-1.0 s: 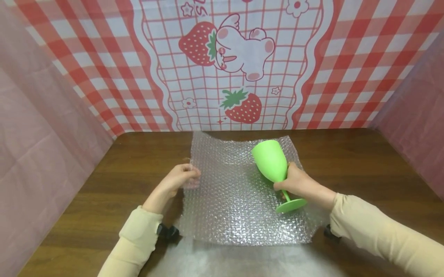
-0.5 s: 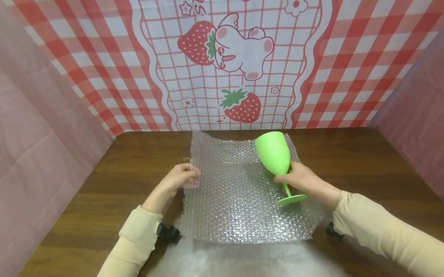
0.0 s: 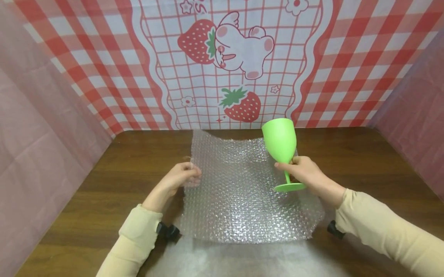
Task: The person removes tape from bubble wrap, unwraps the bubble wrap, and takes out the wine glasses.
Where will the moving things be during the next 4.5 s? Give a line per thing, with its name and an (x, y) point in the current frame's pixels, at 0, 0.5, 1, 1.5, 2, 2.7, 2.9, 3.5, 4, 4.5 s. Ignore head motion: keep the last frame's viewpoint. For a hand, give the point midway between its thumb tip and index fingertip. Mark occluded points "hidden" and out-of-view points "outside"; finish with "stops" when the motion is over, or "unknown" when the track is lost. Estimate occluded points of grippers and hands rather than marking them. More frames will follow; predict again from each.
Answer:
green plastic wine glass: (282, 149) (292, 137) (305, 130) (315, 125) (320, 128) (331, 133) (334, 134) (332, 139) (327, 140) (327, 141)
right hand: (284, 168) (291, 157) (302, 149) (312, 142) (320, 141) (324, 143) (325, 144) (322, 149) (319, 151) (318, 153)

